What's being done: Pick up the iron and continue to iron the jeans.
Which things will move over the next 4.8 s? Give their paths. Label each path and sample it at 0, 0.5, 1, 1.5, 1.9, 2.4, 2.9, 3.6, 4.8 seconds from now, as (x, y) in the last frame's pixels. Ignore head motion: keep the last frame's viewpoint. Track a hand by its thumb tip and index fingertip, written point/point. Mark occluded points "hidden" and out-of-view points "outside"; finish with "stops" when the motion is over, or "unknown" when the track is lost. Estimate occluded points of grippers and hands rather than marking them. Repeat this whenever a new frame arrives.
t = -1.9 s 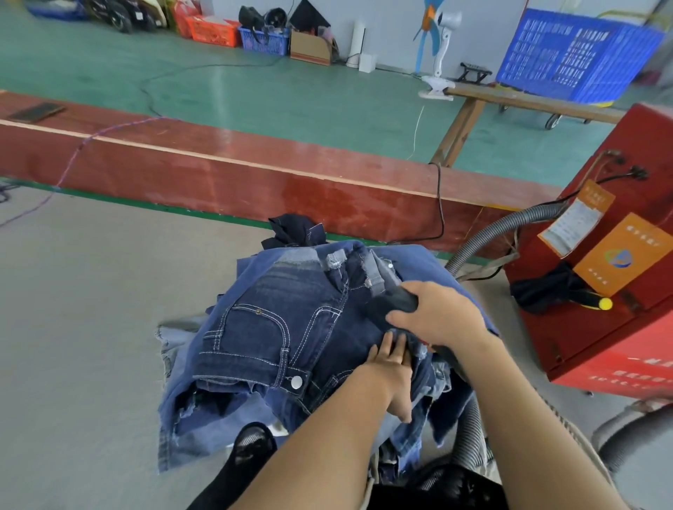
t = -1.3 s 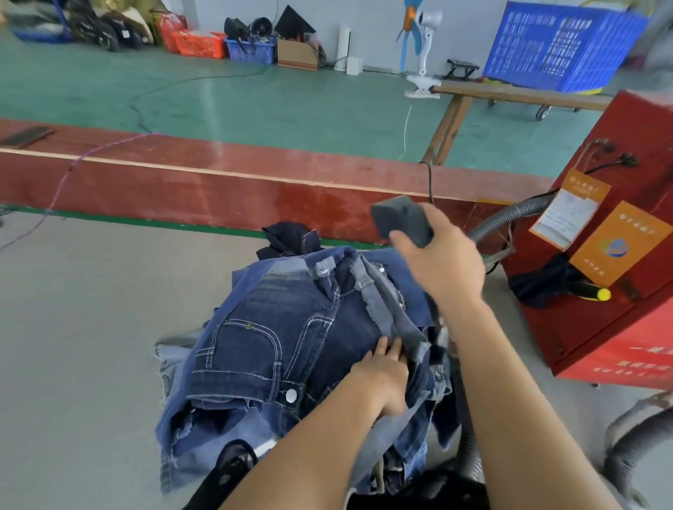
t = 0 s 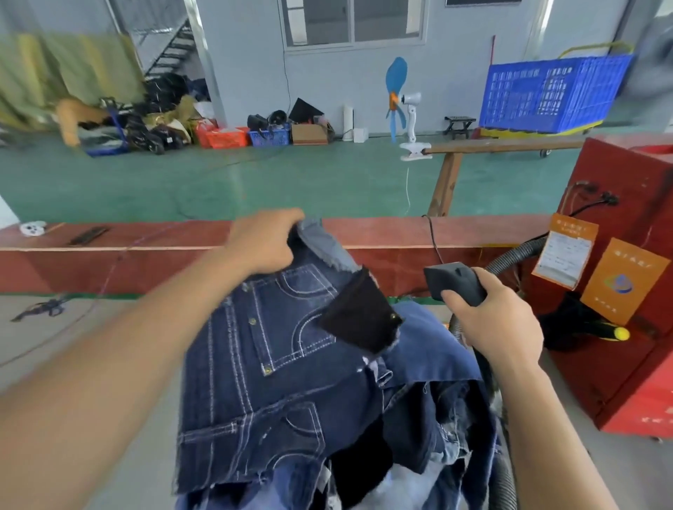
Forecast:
dark grey handheld iron with hose: (454, 282) (444, 286) (439, 288) (433, 290) (438, 291) (446, 291) (441, 292) (441, 291) (417, 355)
dark denim jean shorts with white stitching: (286, 373) (305, 395) (301, 399) (335, 428) (347, 422) stops
left hand: (276, 245)/(296, 232) (359, 362)/(336, 352) (328, 387)/(325, 392) (336, 479)/(343, 449) (355, 346)/(344, 354) (326, 338)/(321, 329) (376, 333)/(393, 328) (382, 320)/(344, 308) (400, 374)/(360, 332)
right hand: (450, 288)/(464, 269) (440, 293)/(452, 280) (433, 296)/(444, 279) (428, 296)/(441, 279) (432, 298)/(446, 277) (441, 297)/(453, 283) (434, 298)/(445, 280) (436, 298)/(444, 283) (414, 363)/(413, 339)

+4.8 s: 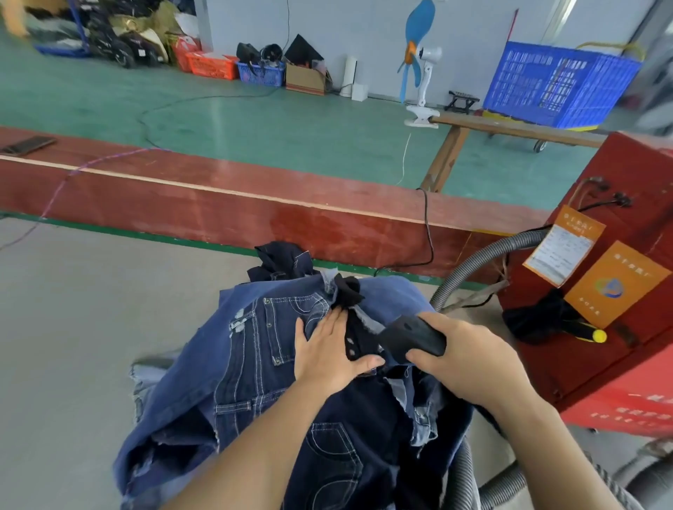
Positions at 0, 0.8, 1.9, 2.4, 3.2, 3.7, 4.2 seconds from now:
dark grey handheld iron with hose: (410, 336) (370, 333) (364, 328) (383, 351) (389, 340) (381, 302) (363, 321)
right hand: (407, 345)/(408, 319) (373, 336)/(377, 314) (381, 335)/(381, 309) (384, 354)/(386, 322) (386, 345)/(389, 310) (379, 309)/(388, 269) (366, 324)/(371, 292)

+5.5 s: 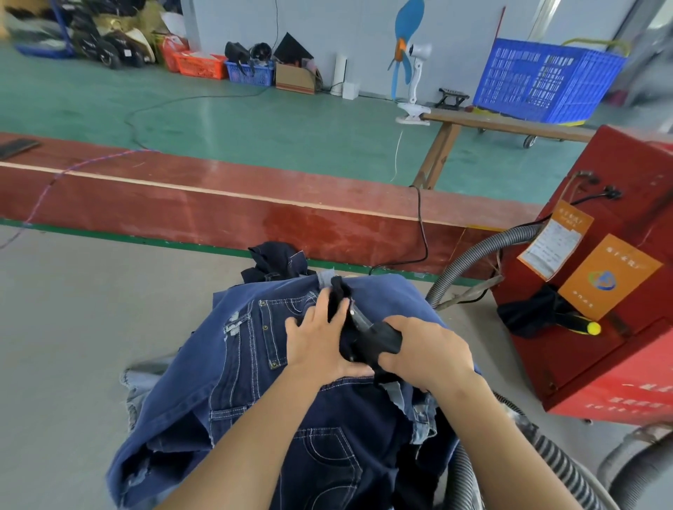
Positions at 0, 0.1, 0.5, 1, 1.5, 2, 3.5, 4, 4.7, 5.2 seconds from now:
dark grey handheld iron with hose: (377, 343) (381, 345) (415, 315) (371, 338) (368, 305) (383, 333) (382, 337) (386, 313) (377, 327) (366, 326)
left hand: (372, 365)/(343, 292) (373, 366)/(333, 292) (373, 370)/(334, 297) (374, 370)/(336, 298) (373, 369)/(334, 299) (376, 369)/(337, 300) (391, 355)/(338, 303) (396, 354)/(338, 303) (395, 354)/(339, 304) (383, 349)/(337, 303)
right hand: (381, 346)/(379, 324) (384, 349)/(382, 326) (412, 327)/(412, 302) (374, 339)/(376, 321) (370, 310)/(375, 293) (391, 341)/(392, 329) (386, 336)/(384, 320) (391, 321)/(387, 296) (383, 331)/(377, 308) (372, 324)/(369, 304)

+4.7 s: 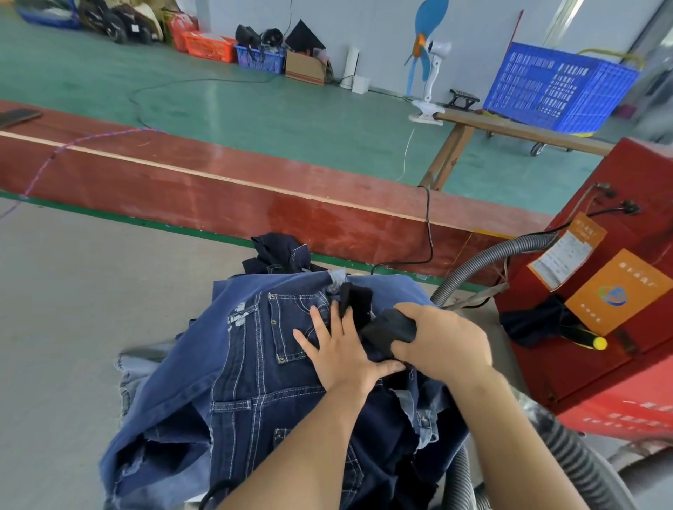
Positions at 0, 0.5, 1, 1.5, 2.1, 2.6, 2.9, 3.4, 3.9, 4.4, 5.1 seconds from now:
dark grey handheld iron with hose: (388, 330) (376, 328) (392, 343) (461, 291) (441, 297) (440, 299) (449, 301) (409, 319) (388, 312) (429, 290) (386, 320)
left hand: (402, 358)/(347, 303) (390, 352)/(346, 302) (396, 360)/(347, 305) (383, 313)/(365, 309) (309, 309)/(311, 302) (326, 312)/(333, 291) (351, 320)/(345, 321) (379, 339)/(332, 298) (383, 344)/(338, 300) (359, 323)/(341, 304) (380, 345)/(340, 299)
right hand: (395, 334)/(390, 310) (383, 327)/(380, 305) (396, 346)/(389, 322) (458, 298)/(464, 269) (442, 308)/(443, 289) (441, 309)/(441, 287) (450, 311)/(452, 289) (413, 329)/(413, 308) (395, 338)/(414, 325) (431, 300)/(449, 311) (380, 317)/(406, 324)

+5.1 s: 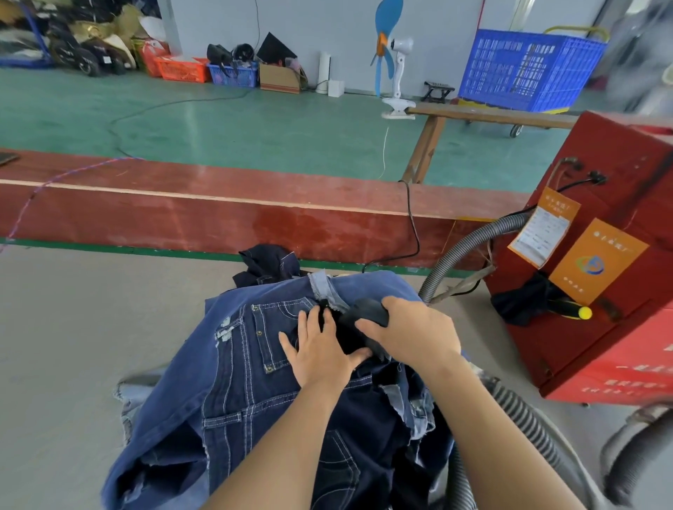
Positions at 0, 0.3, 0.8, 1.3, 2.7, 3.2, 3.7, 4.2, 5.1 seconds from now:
dark grey handheld iron with hose: (366, 317) (385, 301) (368, 291) (362, 314) (363, 298) (363, 313) (371, 318) (367, 317) (357, 295)
right hand: (359, 314)/(386, 318) (383, 300)/(407, 310) (365, 291)/(391, 303) (359, 309)/(384, 314) (360, 300)/(383, 300) (359, 314)/(384, 313) (365, 320)/(393, 320) (361, 315)/(387, 315) (354, 294)/(376, 298)

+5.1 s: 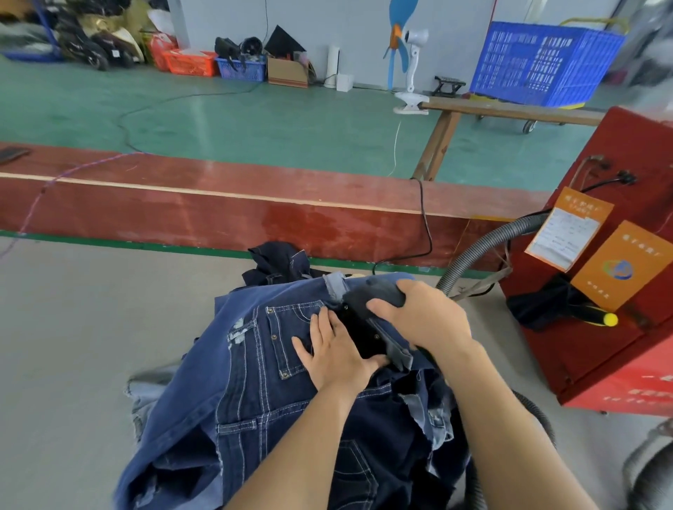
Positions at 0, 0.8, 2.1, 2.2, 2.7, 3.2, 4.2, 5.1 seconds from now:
dark grey handheld iron with hose: (374, 299) (384, 314) (371, 316) (362, 314) (378, 299) (363, 280) (362, 312) (463, 246)
dark denim jean shorts with white stitching: (308, 406) (308, 406) (308, 406) (308, 406) (308, 406) (308, 406) (308, 406) (330, 406)
left hand: (385, 350)/(324, 305) (383, 349)/(324, 305) (383, 350)/(317, 308) (383, 349)/(318, 309) (385, 349)/(317, 307) (384, 348)/(318, 307) (383, 349)/(319, 309) (387, 353)/(397, 341)
right hand: (371, 298)/(393, 302) (380, 312)/(408, 314) (368, 314)/(398, 314) (359, 314)/(381, 309) (376, 298)/(402, 304) (359, 283)/(381, 290) (362, 311)/(385, 308) (460, 246)/(479, 269)

